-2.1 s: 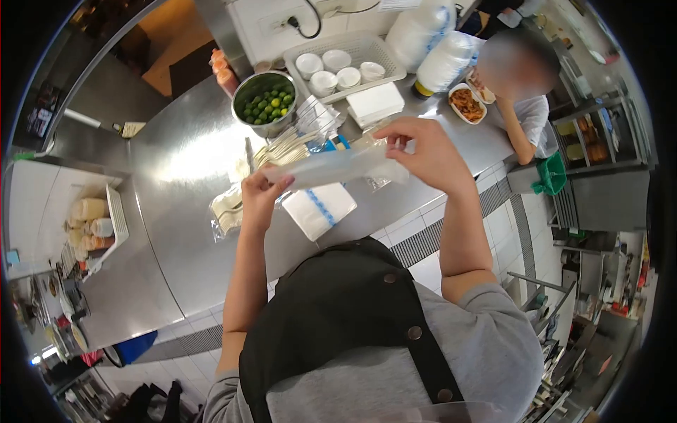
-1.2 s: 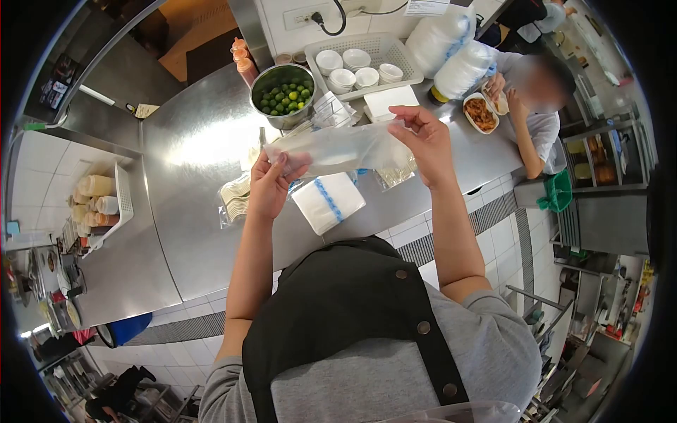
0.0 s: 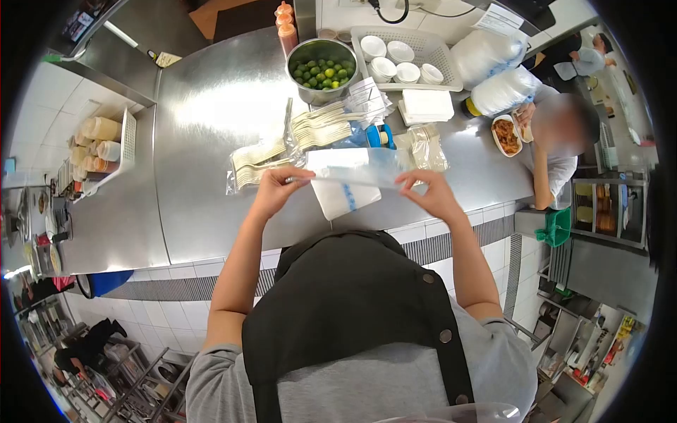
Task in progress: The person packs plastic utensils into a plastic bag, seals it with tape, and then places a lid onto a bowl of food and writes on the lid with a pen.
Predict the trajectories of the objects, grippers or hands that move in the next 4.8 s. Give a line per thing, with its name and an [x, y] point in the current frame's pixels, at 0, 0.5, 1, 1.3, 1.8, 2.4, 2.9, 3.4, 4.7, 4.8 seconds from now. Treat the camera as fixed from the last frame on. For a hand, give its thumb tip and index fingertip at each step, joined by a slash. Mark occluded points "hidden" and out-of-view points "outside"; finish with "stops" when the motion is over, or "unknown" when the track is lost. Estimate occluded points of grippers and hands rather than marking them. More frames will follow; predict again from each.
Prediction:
clear plastic packet with napkin and utensils: [352, 169] [349, 196] [330, 191] [349, 200] [336, 177] [311, 184] [300, 192] [306, 188] [330, 176] [330, 177]
left hand: [306, 181]/[310, 176] [313, 193]/[313, 191] [313, 186]/[311, 188] [312, 175]/[311, 175] [337, 154]/[306, 122] [309, 160]/[305, 133] [297, 169]/[290, 143] [303, 164]/[297, 139] [340, 165]/[333, 125] [338, 163]/[332, 122]
right hand: [404, 191]/[411, 191] [393, 200]/[397, 202] [333, 195]/[337, 178] [341, 188]/[345, 183] [352, 146]/[356, 145] [386, 150]/[386, 156] [390, 158]/[390, 163] [388, 164]/[393, 164] [346, 153]/[343, 102] [347, 153]/[344, 102]

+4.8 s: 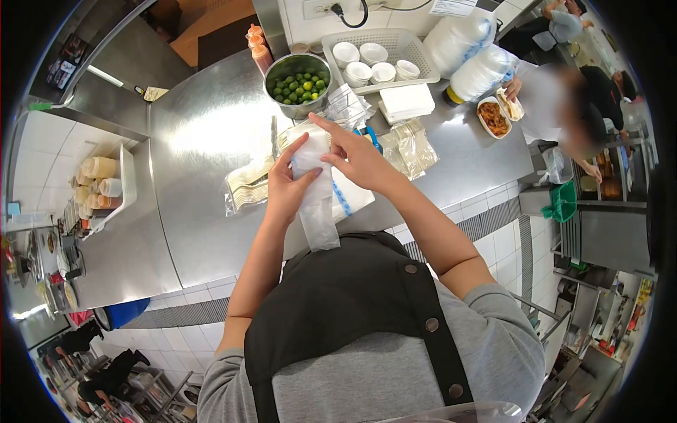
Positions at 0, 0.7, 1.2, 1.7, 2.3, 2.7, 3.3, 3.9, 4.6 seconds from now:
clear plastic packet with napkin and utensils: [314, 187] [321, 186] [323, 189] [326, 188] [328, 177] [319, 192] [314, 160] [330, 145] [322, 147]
left hand: [320, 172]/[309, 135] [324, 169]/[303, 137] [320, 166]/[297, 139] [325, 172]/[301, 136] [324, 177]/[318, 145] [308, 177]/[312, 162] [315, 188]/[322, 168] [323, 192]/[332, 181] [314, 170]/[320, 172]
right hand: [327, 161]/[315, 114] [336, 154]/[343, 116] [326, 155]/[328, 153] [326, 153]/[326, 158] [340, 151]/[339, 130] [321, 194]/[308, 185] [320, 192]/[311, 184] [328, 157]/[327, 155] [328, 164]/[340, 153]

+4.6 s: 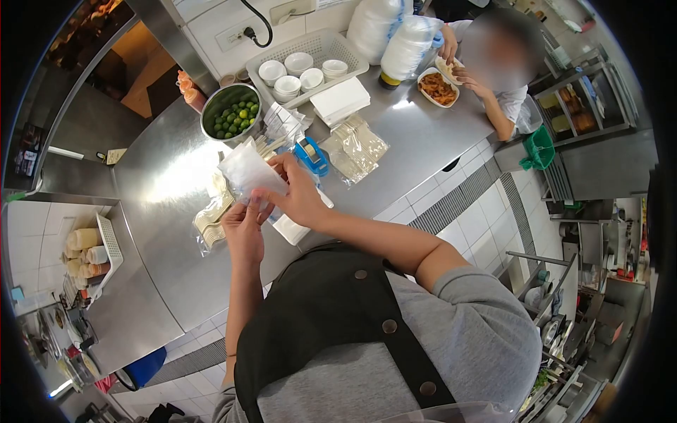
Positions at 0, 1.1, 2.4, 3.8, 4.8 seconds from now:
clear plastic packet with napkin and utensils: [253, 174] [222, 199] [254, 203] [272, 190] [299, 192]
left hand: [253, 197]/[260, 198] [216, 208]/[213, 210] [248, 212]/[245, 216] [274, 213]/[265, 203] outside
right hand: [260, 189]/[271, 175] [326, 148]/[332, 144] [322, 169]/[325, 171] [272, 199]/[262, 190] [297, 194]/[289, 172]

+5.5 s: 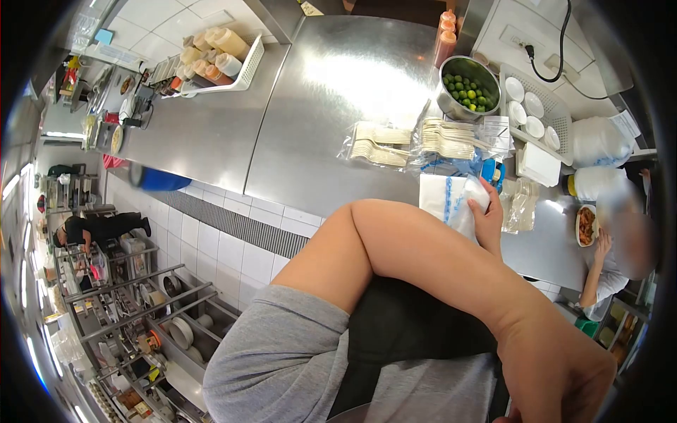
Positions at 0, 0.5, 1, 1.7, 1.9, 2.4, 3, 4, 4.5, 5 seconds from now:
clear plastic packet with napkin and utensils: [473, 199] [472, 199] [470, 199] [468, 199] [469, 199] [468, 199] [468, 200] [433, 113] stops
right hand: [471, 202]/[480, 181] [469, 202]/[478, 180] [468, 203]/[476, 180] [466, 204]/[474, 181] [466, 204]/[474, 182] [465, 204]/[473, 182] [465, 205]/[473, 182] [436, 99]/[440, 88] [437, 129]/[439, 111] [470, 193]/[473, 180]

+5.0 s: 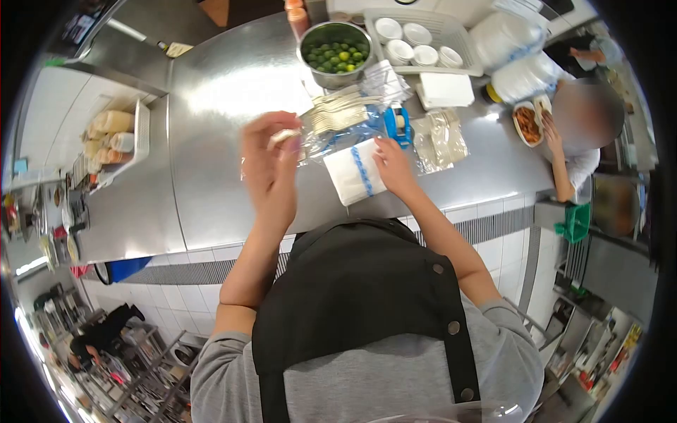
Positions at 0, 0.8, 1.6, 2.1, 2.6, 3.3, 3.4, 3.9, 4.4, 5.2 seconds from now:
clear plastic bag: hidden [358, 172] [354, 160] [309, 101] [274, 128] [352, 134] [354, 131] [338, 160] [323, 175] [320, 197]
clear plastic bag with blue print: hidden hidden hidden [307, 97] [267, 131] [221, 149] [229, 135] hidden hidden hidden
left hand: [304, 157]/[282, 127] [328, 206]/[321, 189] [341, 138]/[335, 118] [270, 94]/[279, 95] [235, 140]/[236, 139] [160, 141]/[166, 144] [169, 129]/[177, 131] [326, 149]/[312, 151] [296, 173]/[296, 173] [293, 202]/[302, 171]
right hand: [378, 153]/[376, 138] [373, 140]/[372, 128] [349, 121]/[349, 113] [344, 184]/[343, 155] [305, 107]/[305, 109] [384, 124]/[391, 128] [367, 124]/[379, 124] [324, 154]/[360, 147] [333, 167]/[345, 156] [439, 100]/[445, 86]

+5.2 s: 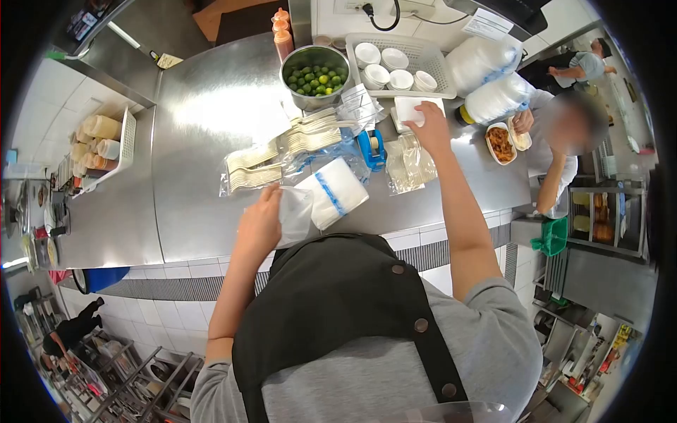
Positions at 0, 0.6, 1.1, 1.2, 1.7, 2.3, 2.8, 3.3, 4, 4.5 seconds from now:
clear plastic bag: [293, 215] [296, 217] [303, 199] [303, 206] [307, 173] [321, 174] [347, 172] [342, 176] [332, 193] [338, 191]
white paper napkin: [418, 111] [418, 109] [341, 156] [323, 156] [293, 183] [295, 190] [303, 185] [312, 194] [323, 207] [323, 203]
left hand: [268, 218]/[277, 189] [280, 220]/[288, 193] [287, 204]/[291, 173] [290, 203]/[294, 172] [294, 179]/[285, 146] [361, 204]/[373, 179] [309, 176]/[310, 180] [299, 167]/[298, 169] [301, 191]/[296, 194] [301, 201]/[294, 204]
right hand: [412, 123]/[418, 109] [415, 115]/[417, 113] [365, 140]/[370, 134] [349, 148]/[354, 141] [319, 188]/[324, 165] [324, 179]/[313, 162] [335, 191]/[334, 171] [345, 190]/[342, 182] [359, 204]/[351, 192] [404, 172]/[405, 162]

